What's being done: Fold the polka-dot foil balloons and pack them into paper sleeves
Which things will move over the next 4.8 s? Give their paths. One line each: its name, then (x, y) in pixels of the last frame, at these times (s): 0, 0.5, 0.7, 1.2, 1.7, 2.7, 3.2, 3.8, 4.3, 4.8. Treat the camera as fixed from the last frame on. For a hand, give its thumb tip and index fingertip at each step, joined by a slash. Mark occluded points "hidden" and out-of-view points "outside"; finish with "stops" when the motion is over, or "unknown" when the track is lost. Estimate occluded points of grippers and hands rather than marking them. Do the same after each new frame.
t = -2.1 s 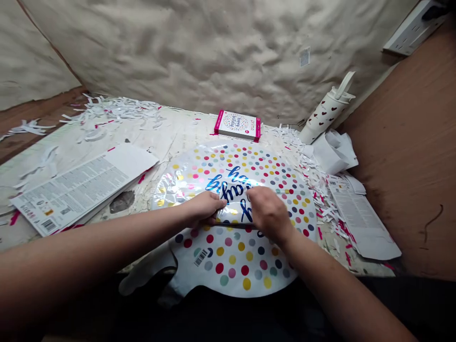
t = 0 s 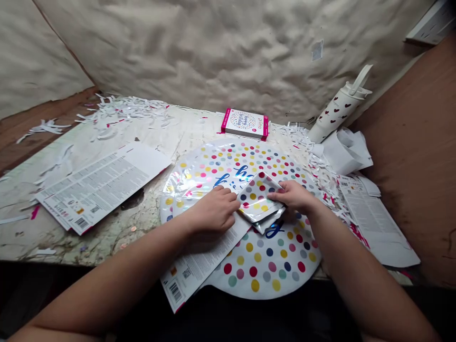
polka-dot foil balloon: (259, 199) (250, 196) (250, 198) (255, 208) hidden hidden hidden hidden hidden hidden
white and pink paper sleeve: (203, 255) (202, 257) (204, 257) (211, 261) (233, 233) (261, 249) (266, 245) (248, 200) (244, 201) (246, 197)
left hand: (231, 215)/(231, 214) (236, 222)/(236, 222) (238, 223)/(241, 228) (243, 234)/(243, 238) (259, 218)/(255, 220) (247, 227)/(234, 253) (245, 227)/(243, 245) (218, 226)/(235, 218) (238, 243)/(238, 244) (237, 235)/(235, 242)
right hand: (265, 197)/(270, 197) (252, 193)/(260, 190) (251, 204)/(253, 198) (256, 205)/(260, 204) (274, 208)/(267, 186) (255, 223)/(248, 224) (291, 199)/(282, 198) (271, 230)/(259, 218) (260, 241)/(257, 244) (256, 229)/(245, 215)

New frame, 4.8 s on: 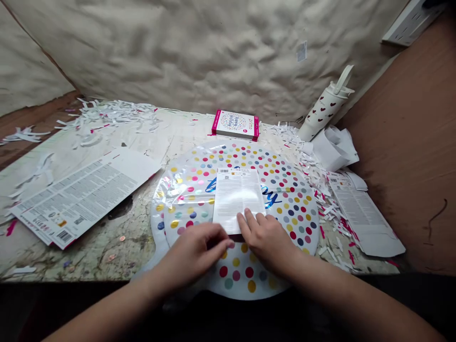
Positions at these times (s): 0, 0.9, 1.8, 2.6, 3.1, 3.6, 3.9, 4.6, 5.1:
white and pink paper sleeve: (238, 199) (231, 198) (240, 200) (233, 120) (236, 130) stops
polka-dot foil balloon: (241, 215) (241, 215) (241, 215) (241, 215) (237, 204) (241, 198) (240, 205) (243, 178) (243, 185)
left hand: (229, 238)/(227, 246) (227, 220)/(236, 232) (228, 213)/(234, 235) (243, 272)/(249, 261) (230, 279)/(225, 278) (191, 257)/(212, 239) (177, 246)/(201, 223) (186, 176)/(183, 182) (185, 180)/(181, 175)
right hand: (249, 230)/(238, 217) (237, 233)/(226, 222) (245, 219)/(251, 225) (236, 114)/(236, 116) (244, 221)/(246, 219) (269, 246)/(255, 242) (277, 271)/(253, 255) (303, 184)/(304, 194) (317, 214)/(302, 209)

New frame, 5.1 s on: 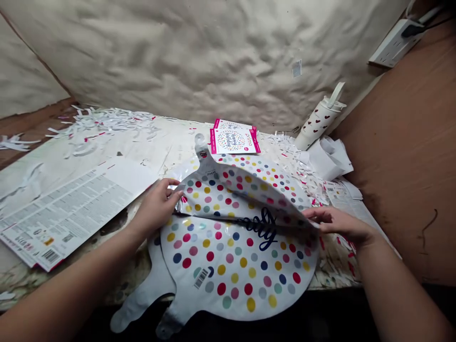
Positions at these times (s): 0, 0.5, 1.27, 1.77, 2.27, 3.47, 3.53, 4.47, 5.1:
polka-dot foil balloon: (242, 195) (242, 192) (238, 191) (237, 191) hidden (242, 221) (242, 223) (242, 227) (255, 212)
left hand: (184, 192)/(180, 186) (200, 203)/(200, 188) (240, 234)/(234, 207) (258, 244)/(248, 209) unknown
right hand: (318, 225)/(302, 220) (299, 202)/(308, 213) (301, 228)/(307, 214) (300, 205)/(319, 186) unknown

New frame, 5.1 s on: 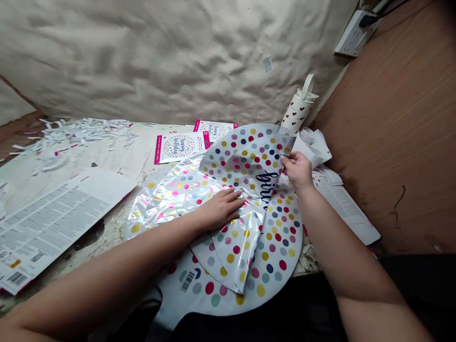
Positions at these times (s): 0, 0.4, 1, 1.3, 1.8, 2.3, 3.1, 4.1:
polka-dot foil balloon: (239, 209) (238, 215) (230, 221) (228, 230) (233, 237) (232, 240) (233, 242) (222, 230)
left hand: (241, 214)/(246, 201) (247, 212)/(255, 194) (210, 192)/(215, 182) (203, 187)/(211, 180) (245, 222)/(249, 200) (248, 229)/(251, 200) (244, 206)/(242, 198) (237, 205)/(246, 191)
right hand: (278, 157)/(282, 157) (275, 161)/(273, 162) (259, 240)/(245, 237) (256, 250)/(243, 255) (274, 265)/(263, 272) (265, 201)/(270, 205) (266, 215)/(262, 199) (264, 215)/(265, 206)

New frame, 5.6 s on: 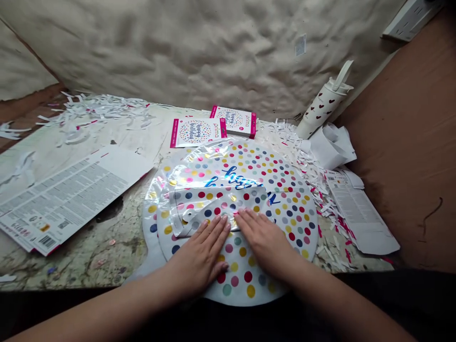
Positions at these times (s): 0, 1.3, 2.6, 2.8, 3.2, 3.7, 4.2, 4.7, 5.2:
polka-dot foil balloon: (219, 211) (238, 206) (268, 198) (274, 199) (263, 196) (270, 208) (262, 212) (263, 213) (258, 210)
white and pink paper sleeve: (77, 195) (77, 195) (74, 189) (74, 188) (199, 249) (198, 249) (198, 254) (202, 254) (205, 255)
left hand: (226, 262)/(232, 229) (231, 205)/(220, 213) (127, 200)/(108, 177) (122, 204)/(125, 188) (233, 231)/(231, 228) (236, 221)/(245, 216) (236, 234)/(250, 234) (242, 235)/(241, 234) (243, 231)/(245, 233)
right hand: (253, 228)/(238, 213) (258, 195)/(252, 193) (269, 202)/(269, 196) (275, 202)/(276, 195) (266, 194)/(268, 190) (275, 207)/(274, 202) (268, 202)/(267, 197) (260, 189)/(261, 198) (259, 196)/(265, 193)

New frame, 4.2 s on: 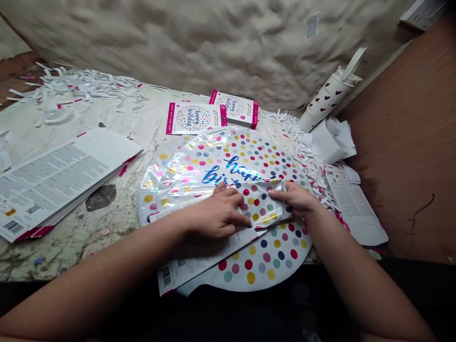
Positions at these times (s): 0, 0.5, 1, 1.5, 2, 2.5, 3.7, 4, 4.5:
polka-dot foil balloon: (262, 204) (263, 205) (260, 202) (270, 202) (266, 198) (265, 191) (274, 149) (266, 150) (260, 152)
white and pink paper sleeve: (201, 245) (205, 245) (209, 248) (227, 268) (233, 265) (232, 255) (314, 153) (304, 161) hidden
left hand: (237, 225)/(251, 225) (243, 226)/(242, 225) (245, 222)/(246, 224) (250, 223)/(253, 226) (251, 228)/(259, 230) (254, 224)/(257, 228) (245, 191)/(268, 152) (242, 181)/(234, 124) (242, 178)/(214, 118)
right hand: (269, 194)/(268, 190) (261, 180)/(262, 190) (261, 187)/(267, 185) (259, 190)/(263, 185) (254, 171)/(264, 178) (264, 194)/(269, 181) (293, 182)/(287, 174) (270, 183)/(278, 158) (278, 178)/(289, 150)

